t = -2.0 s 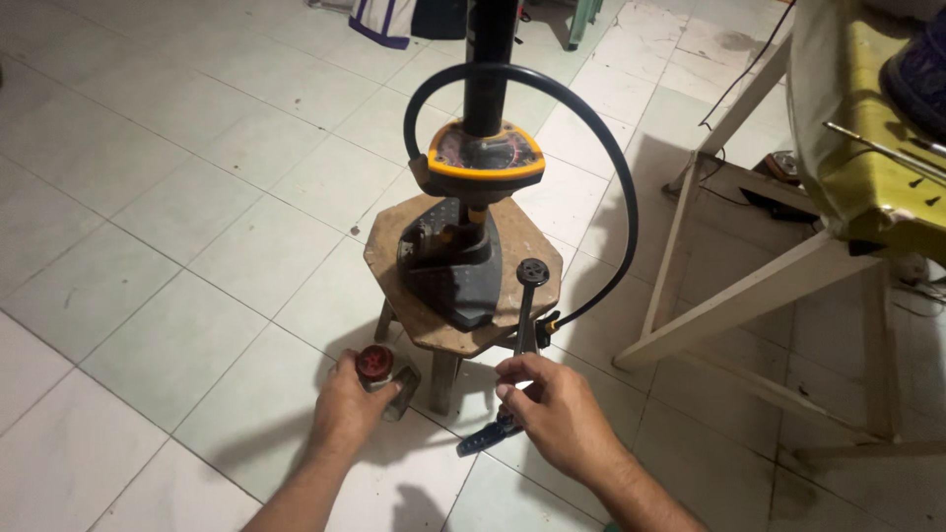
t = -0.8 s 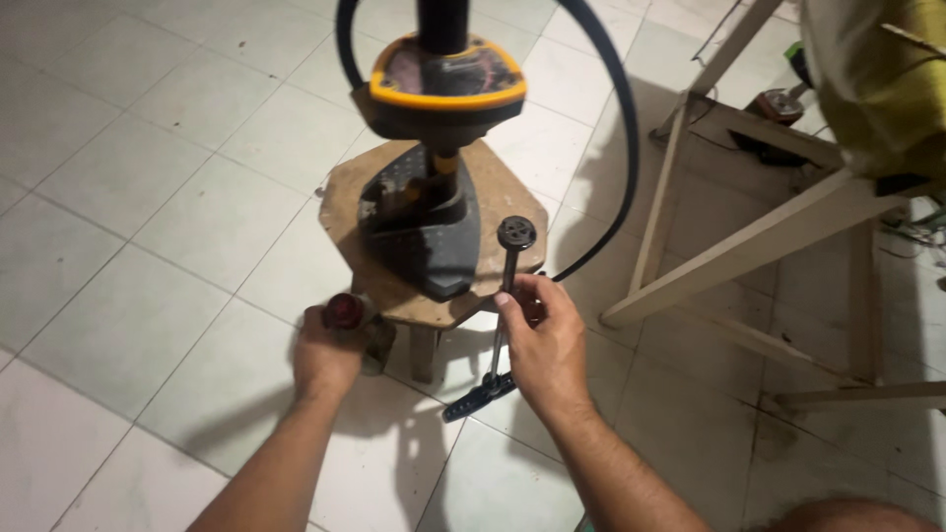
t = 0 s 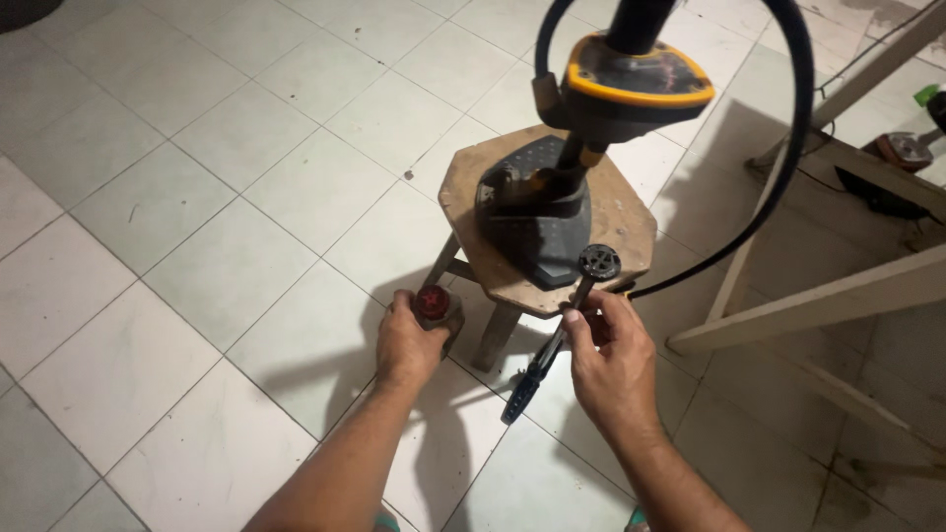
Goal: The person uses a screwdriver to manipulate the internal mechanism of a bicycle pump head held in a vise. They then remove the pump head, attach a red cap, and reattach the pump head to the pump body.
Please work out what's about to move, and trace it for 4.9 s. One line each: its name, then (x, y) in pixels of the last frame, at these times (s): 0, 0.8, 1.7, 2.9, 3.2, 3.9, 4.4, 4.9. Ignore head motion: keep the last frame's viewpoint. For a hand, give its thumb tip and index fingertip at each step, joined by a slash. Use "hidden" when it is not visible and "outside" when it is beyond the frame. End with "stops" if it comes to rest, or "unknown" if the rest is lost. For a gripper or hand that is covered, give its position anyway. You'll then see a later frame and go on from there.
small bottle with red cap: (438, 313) (434, 311) (428, 313) (421, 305) (424, 303) (432, 297) (434, 306) (470, 330)
black pump plunger rod with T-handle: (562, 328) (562, 324) (566, 315) (539, 314) (538, 312) (542, 312) (549, 327) (574, 354)
left hand: (449, 328)/(414, 297) (457, 318)/(426, 303) (449, 318)/(407, 304) (441, 310)/(403, 300) (441, 312)/(404, 296) (446, 309)/(407, 290) (430, 306)/(390, 281) (431, 279)/(410, 268)
right hand: (572, 313)/(576, 299) (568, 319)/(573, 310) (569, 312)/(575, 306) (544, 315)/(548, 305) (544, 313)/(549, 306) (543, 316)/(546, 308) (557, 327)/(560, 315) (583, 341)/(586, 325)

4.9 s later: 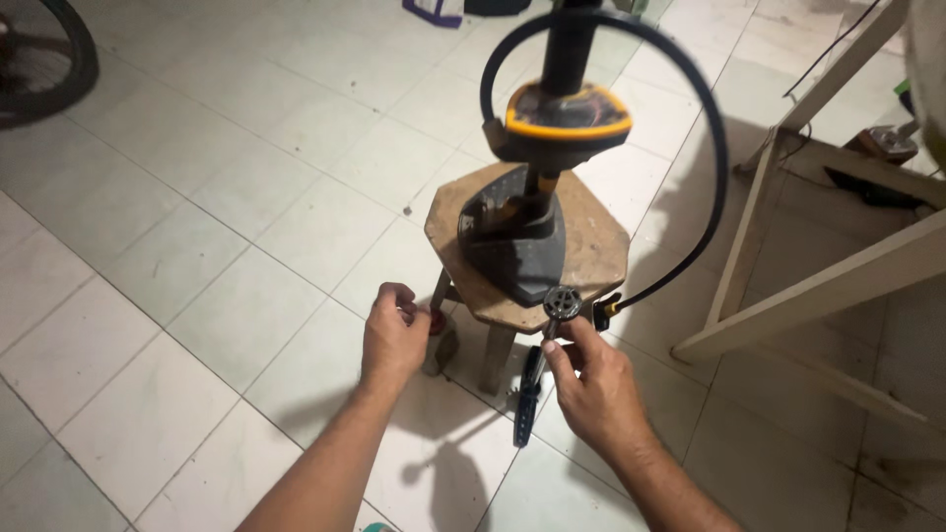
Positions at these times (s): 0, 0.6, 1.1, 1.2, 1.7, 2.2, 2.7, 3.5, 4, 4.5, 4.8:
black pump plunger rod with T-handle: (545, 355) (594, 372) (580, 361) (559, 358) (527, 265) (553, 221) (547, 238) (527, 258) (530, 262) (530, 259) (546, 272)
left hand: (429, 305)/(411, 296) (567, 377)/(561, 339) (586, 366)/(577, 354) (574, 348)/(563, 342) (549, 254)/(550, 257) (495, 237)/(517, 217) (513, 228)/(510, 222) (504, 205)/(514, 205) (518, 218)/(521, 213) (573, 280)/(572, 296) (552, 257)/(561, 276)
right hand: (550, 343)/(555, 331) (597, 351)/(602, 339) (624, 358)/(620, 333) (619, 363)/(613, 344) (601, 366)/(598, 355) (644, 348)/(624, 345) (632, 353)/(612, 373) (617, 360)/(601, 372) (618, 360)/(606, 374) (638, 353)/(618, 347) (648, 354)/(641, 346)

